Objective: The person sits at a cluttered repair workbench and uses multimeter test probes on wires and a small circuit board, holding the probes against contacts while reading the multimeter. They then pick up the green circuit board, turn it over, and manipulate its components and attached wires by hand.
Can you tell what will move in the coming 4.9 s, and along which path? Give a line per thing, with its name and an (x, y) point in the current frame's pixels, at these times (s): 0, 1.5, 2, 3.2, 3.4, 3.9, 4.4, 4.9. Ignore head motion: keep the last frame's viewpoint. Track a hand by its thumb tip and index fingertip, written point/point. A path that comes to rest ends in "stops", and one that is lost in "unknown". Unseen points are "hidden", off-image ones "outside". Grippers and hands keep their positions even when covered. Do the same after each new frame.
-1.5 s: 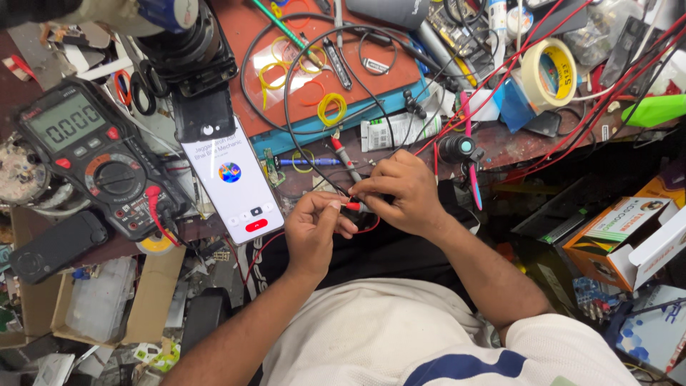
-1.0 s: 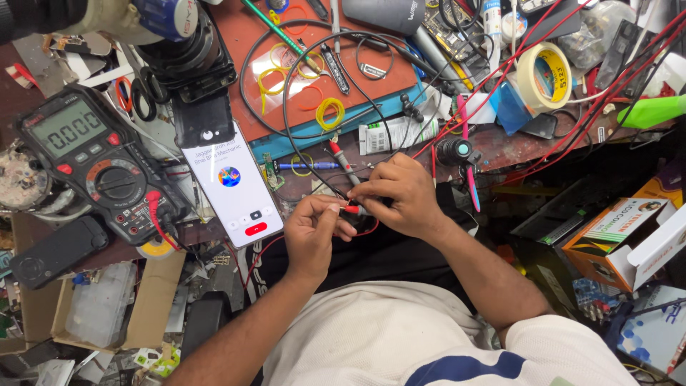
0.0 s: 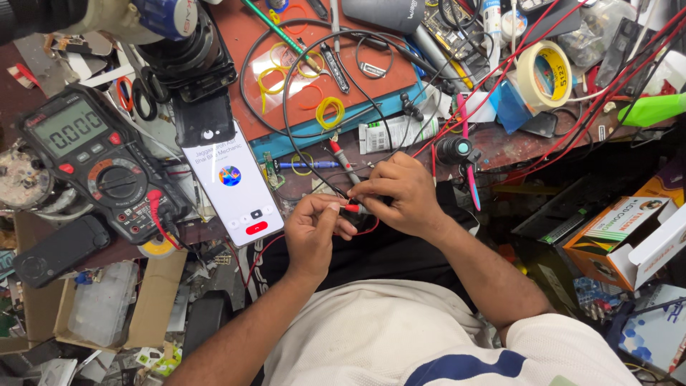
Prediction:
grey and red test probe with taped lead: (361, 209) (361, 209) (366, 208) (378, 206) stops
black neckband earphone cable: (287, 123) (287, 124) hidden (318, 146) stops
left hand: (333, 205)/(338, 206) (334, 205)/(339, 206) (345, 202)/(347, 201) (353, 201)/(356, 205) stops
right hand: (363, 199)/(355, 193) (363, 199)/(355, 192) (371, 199)/(360, 193) (377, 194)/(372, 190) stops

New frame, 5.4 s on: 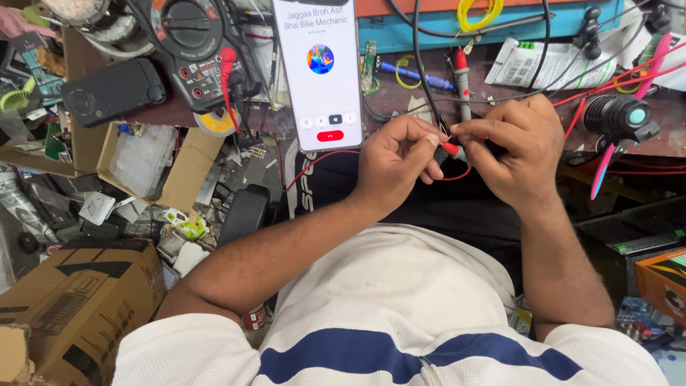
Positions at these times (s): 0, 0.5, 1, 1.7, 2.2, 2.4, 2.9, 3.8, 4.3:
grey and red test probe with taped lead: (461, 153) (461, 154) (461, 152) (461, 154) (460, 154) (457, 154) (445, 151) stops
black neckband earphone cable: (417, 56) (417, 57) (417, 55) (416, 55) (416, 57) (414, 55) (388, 6) stops
left hand: (432, 139)/(433, 144) (432, 138)/(434, 143) (433, 137)/(434, 142) (432, 138)/(434, 143) (431, 138)/(432, 143) (428, 139)/(430, 142) (405, 135)/(408, 139) (409, 133)/(415, 134) (411, 132)/(416, 135)
right hand: (464, 139)/(460, 127) (467, 138)/(461, 127) (465, 138)/(460, 127) (467, 138)/(460, 127) (465, 139)/(459, 128) (464, 138)/(457, 129) (449, 138)/(444, 127) stops

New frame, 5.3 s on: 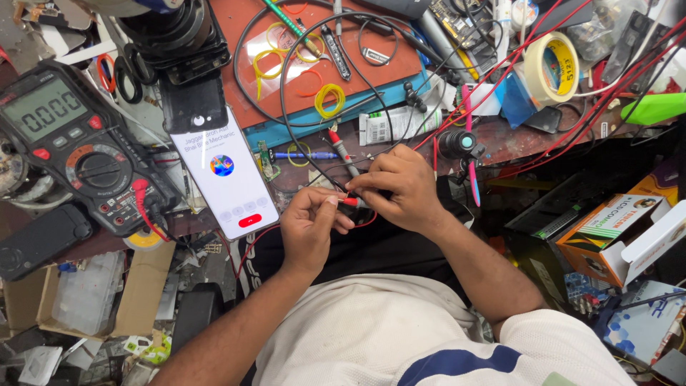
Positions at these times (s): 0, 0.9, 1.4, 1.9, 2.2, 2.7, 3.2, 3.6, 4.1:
grey and red test probe with taped lead: (361, 204) (383, 200) (404, 204) (513, 217) (618, 201) hidden hidden hidden hidden
grey and red multimeter probe: (344, 155) (344, 155) (344, 155) (344, 155) (344, 155) (344, 155) (344, 155) (381, 195) (425, 213)
black neckband earphone cable: (285, 116) (302, 142) (310, 148) (312, 154) (312, 166) stops
left hand: (332, 198)/(336, 200) (345, 189)/(349, 190) (349, 183)/(351, 184) (342, 195)/(344, 199) (349, 213)/(342, 219) (410, 291)/(401, 280) (380, 224)/(361, 227) (396, 266)/(394, 257) (427, 281)/(397, 276)
right hand: (361, 192)/(353, 185) (379, 178)/(373, 157) (392, 212)/(399, 197) (518, 227)/(517, 209) (586, 217)/(588, 199) (540, 138)/(543, 130) (516, 123)/(516, 117) (393, 202)/(396, 200) (437, 214)/(434, 220)

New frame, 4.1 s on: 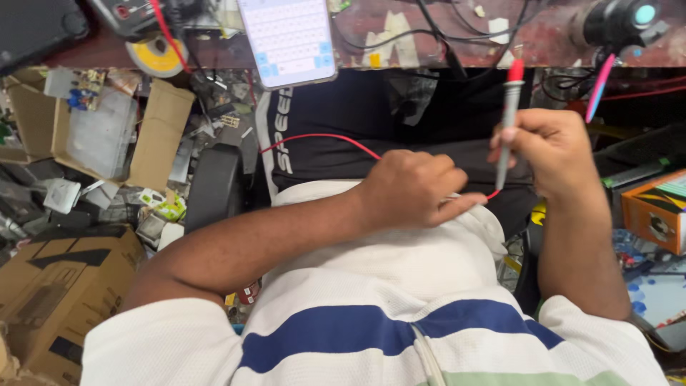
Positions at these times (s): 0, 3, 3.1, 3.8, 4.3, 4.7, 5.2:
grey and red multimeter probe: (508, 123) (432, 74) (427, 57) (436, 179) (439, 141) (440, 112) (445, 108)
grey and black multimeter probe: hidden hidden outside (480, 194) (553, 139) (521, 118) (509, 132)
black neckband earphone cable: (431, 24) (431, 24) (431, 24) (431, 24) (431, 24) (448, 49) (440, 54)
left hand: (480, 204)/(443, 191) (453, 62)/(440, 53) (453, 42)/(439, 21) (426, 193)/(425, 163) (427, 127)/(433, 121) (445, 116)/(447, 100) (443, 115)/(447, 97)

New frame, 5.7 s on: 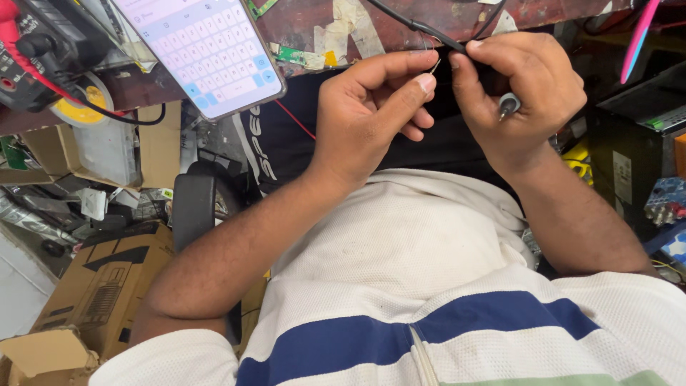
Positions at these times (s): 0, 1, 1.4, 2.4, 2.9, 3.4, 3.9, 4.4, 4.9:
grey and black multimeter probe: (508, 104) (504, 109) (506, 109) (482, 82) (479, 80) (479, 86) stops
black neckband earphone cable: (409, 23) (406, 28) (404, 27) (423, 41) (419, 41) (416, 43) (414, 43) stops
left hand: (425, 84)/(434, 58) (419, 80)/(430, 62) (423, 79)/(434, 65) (419, 90)/(429, 82) stops
right hand: (459, 51)/(474, 49) (455, 58)/(472, 54) (460, 63)/(474, 57) (476, 82)/(478, 60) (481, 85)/(473, 65) (467, 82)/(464, 67) stops

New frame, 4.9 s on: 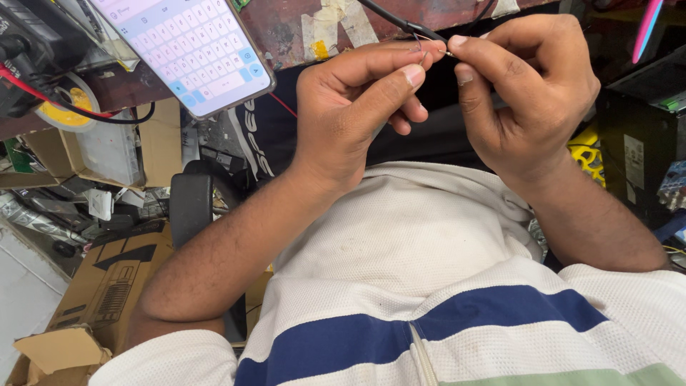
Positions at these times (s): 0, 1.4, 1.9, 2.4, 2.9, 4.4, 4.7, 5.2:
grey and red multimeter probe: hidden hidden hidden hidden hidden (252, 266) (296, 179) (310, 161)
grey and black multimeter probe: (480, 71) (492, 36) (491, 35) (491, 33) (538, 68) (367, 138) hidden hidden
black neckband earphone cable: (398, 20) outside outside outside outside outside stops
left hand: (411, 74)/(424, 66) (439, 43)/(453, 28) (439, 38)/(451, 25) (440, 34)/(449, 20) (423, 35)/(435, 25) (351, 349)/(325, 282) (369, 175)/(351, 139) (381, 162)/(373, 134)
right hand: (471, 68)/(463, 47) (482, 32)/(475, 18) (474, 24)/(469, 4) (472, 23)/(467, 5) (513, 67)/(518, 43) (350, 189)/(331, 150) (392, 168)/(369, 128) (387, 73)/(379, 51)

